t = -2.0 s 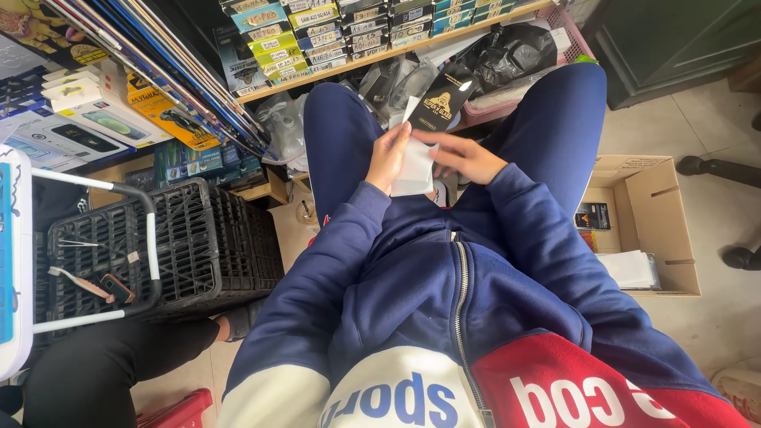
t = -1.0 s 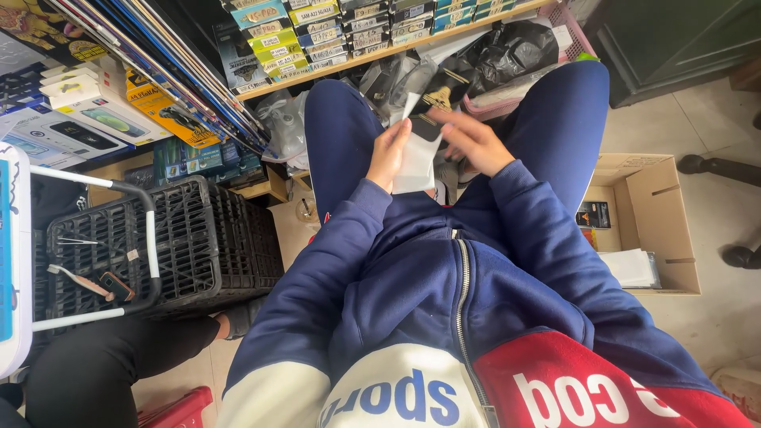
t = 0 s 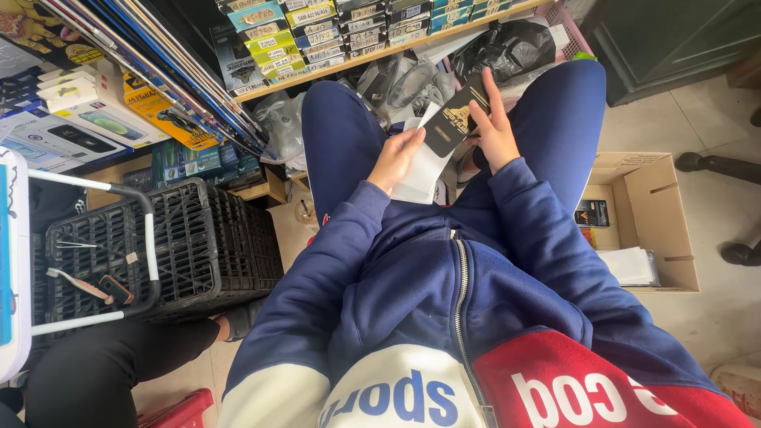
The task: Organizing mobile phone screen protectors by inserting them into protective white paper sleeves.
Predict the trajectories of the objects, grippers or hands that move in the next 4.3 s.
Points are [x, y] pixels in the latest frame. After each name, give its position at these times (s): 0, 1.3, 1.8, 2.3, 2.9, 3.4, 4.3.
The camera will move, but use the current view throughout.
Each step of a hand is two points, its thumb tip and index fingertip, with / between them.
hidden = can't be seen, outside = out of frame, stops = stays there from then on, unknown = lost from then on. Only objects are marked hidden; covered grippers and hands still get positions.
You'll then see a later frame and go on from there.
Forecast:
black screen protector with gold print: [457, 117] [438, 96] [449, 113] [452, 115] [451, 115] [449, 111] [441, 107]
white paper sleeve: [424, 159] [411, 151] [422, 156] [422, 158] [422, 157] stops
left hand: [423, 130]/[439, 129] [407, 120]/[417, 125] [418, 127]/[432, 127] [425, 126]/[433, 129] [422, 125]/[431, 129] [418, 125]/[425, 124] [414, 120]/[425, 126]
right hand: [473, 103]/[486, 70] [431, 145]/[418, 133] [462, 110]/[472, 74] [465, 105]/[483, 72] [446, 123]/[448, 90] [444, 123]/[442, 98] [462, 103]/[457, 86]

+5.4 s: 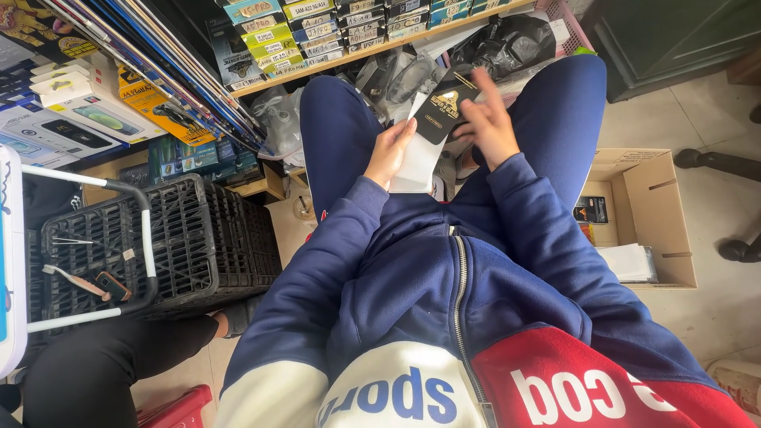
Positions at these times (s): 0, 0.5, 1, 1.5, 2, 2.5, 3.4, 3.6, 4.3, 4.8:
black screen protector with gold print: [446, 105] [459, 108] [484, 86] [456, 103] [438, 111] hidden hidden hidden hidden hidden
white paper sleeve: [420, 150] [431, 157] [429, 164] [426, 163] [425, 158] [456, 133] [628, 253] [624, 258] stops
stack of white sleeved screen protectors: [408, 184] [406, 185] [409, 155] [408, 153] [406, 148] [412, 164] [423, 156] [424, 157] [421, 153] [415, 166]
left hand: [418, 116]/[426, 118] [423, 128]/[428, 139] [436, 133]/[437, 142] [438, 129]/[439, 143] [424, 126]/[436, 133] [415, 121]/[429, 132] [427, 125]/[443, 135] [430, 131]/[444, 133] [434, 132]/[430, 109] [419, 113]/[436, 110]
right hand: [464, 101]/[476, 72] [469, 102]/[467, 104] [496, 89]/[491, 86] [462, 102]/[458, 104] [453, 113]/[448, 106] [474, 107]/[477, 96] [665, 275]/[658, 263] [673, 250]/[678, 248] [450, 118]/[447, 108] [491, 98]/[490, 90]

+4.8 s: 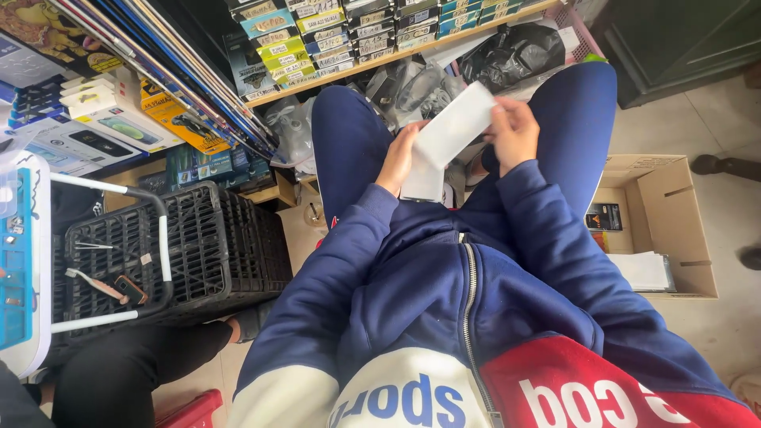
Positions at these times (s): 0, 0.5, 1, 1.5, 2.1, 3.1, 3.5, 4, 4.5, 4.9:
stack of white sleeved screen protectors: [422, 176] [417, 158] [435, 160] [420, 133] [418, 147] [423, 161] [423, 164] [424, 168] [421, 180] [422, 186]
black screen protector with gold print: hidden hidden hidden hidden hidden hidden [475, 110] [498, 99] [472, 116] [464, 113]
white paper sleeve: [454, 125] [439, 150] [440, 156] [420, 133] [440, 155] [446, 159] [449, 158] [451, 154] [440, 163] [435, 158]
left hand: [425, 125]/[443, 122] [407, 124]/[425, 113] [410, 128]/[420, 119] [425, 119]/[419, 106] [435, 132]/[430, 124] [456, 149]/[451, 154] [455, 148]/[453, 153] [445, 148]/[451, 146] [441, 142]/[448, 152] [438, 136]/[447, 136]
right hand: [498, 108]/[496, 101] [474, 115]/[473, 106] [457, 128]/[457, 126] [434, 160]/[433, 147] [463, 122]/[470, 110] [466, 120]/[464, 126] [482, 105]/[478, 112] [534, 88]/[518, 107] [507, 94]/[490, 98] [465, 115]/[463, 88]

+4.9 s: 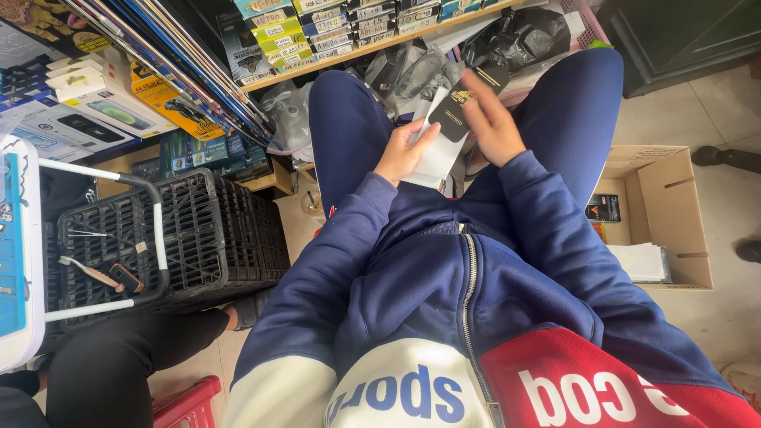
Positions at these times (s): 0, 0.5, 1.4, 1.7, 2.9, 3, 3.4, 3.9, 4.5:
black screen protector with gold print: [466, 101] [469, 104] [459, 94] [454, 90] [469, 105] [470, 98] [465, 106] [463, 103] [450, 86]
left hand: [439, 125]/[448, 124] [444, 125]/[448, 127] [431, 121]/[434, 118] [425, 118]/[427, 119] [439, 128]/[449, 127] [436, 126]/[445, 127] [442, 125]/[446, 122] [444, 124]/[446, 118] [425, 117]/[428, 119]
right hand: [467, 103]/[465, 75] [487, 90]/[505, 54] [461, 109]/[453, 93] [458, 110]/[451, 91] [471, 100]/[473, 70] [448, 125]/[436, 107] [481, 94]/[499, 60] [488, 91]/[501, 61] [454, 120]/[442, 124]

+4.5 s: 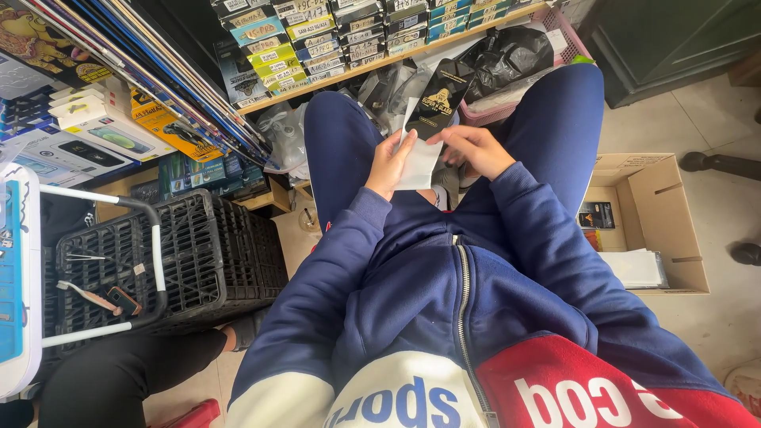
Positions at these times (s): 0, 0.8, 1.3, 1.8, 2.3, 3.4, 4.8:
black screen protector with gold print: [439, 101] [453, 113] [455, 112] [454, 110] [441, 105] [455, 117] [449, 110]
left hand: [417, 131]/[419, 133] [429, 137]/[432, 134] [429, 139]/[433, 136] [423, 138]/[431, 132] [420, 133]/[424, 128] [427, 141]/[437, 134] [424, 137]/[427, 132]
right hand: [444, 133]/[433, 138] [451, 118]/[447, 102] [433, 142]/[420, 130] [433, 146]/[416, 131] [432, 143]/[423, 129] [471, 106]/[488, 75] [432, 140]/[421, 128]

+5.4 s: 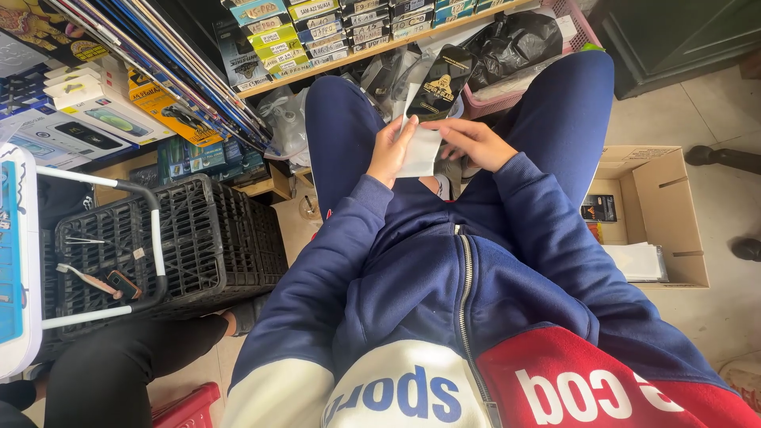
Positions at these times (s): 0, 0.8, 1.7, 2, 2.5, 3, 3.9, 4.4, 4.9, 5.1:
stack of white sleeved screen protectors: [411, 168] [415, 178] [415, 176] [416, 177] [412, 151] [413, 148] [411, 140] [412, 134] [423, 152] [423, 153]
black screen protector with gold print: [440, 87] [457, 106] [456, 99] [459, 101] [456, 107] [486, 81] [454, 103] hidden hidden hidden
white paper sleeve: [419, 144] [430, 148] [427, 148] [431, 148] [438, 165] [436, 161] [429, 157] [428, 155] [646, 111] [666, 197]
left hand: [417, 118]/[422, 118] [430, 127]/[439, 125] [433, 122]/[437, 117] [434, 126]/[437, 121] [431, 124]/[437, 129] [437, 130]/[439, 137] [426, 126]/[435, 132] [424, 122]/[434, 133] [429, 138]/[436, 129] [429, 140]/[436, 131]
right hand: [441, 130]/[427, 126] [464, 100]/[460, 76] [436, 128]/[427, 114] [487, 92]/[508, 69] [465, 104]/[463, 110] [496, 86]/[491, 93] [468, 108]/[470, 86] [450, 123]/[449, 122] [701, 111]/[702, 105] [713, 196]/[714, 195]

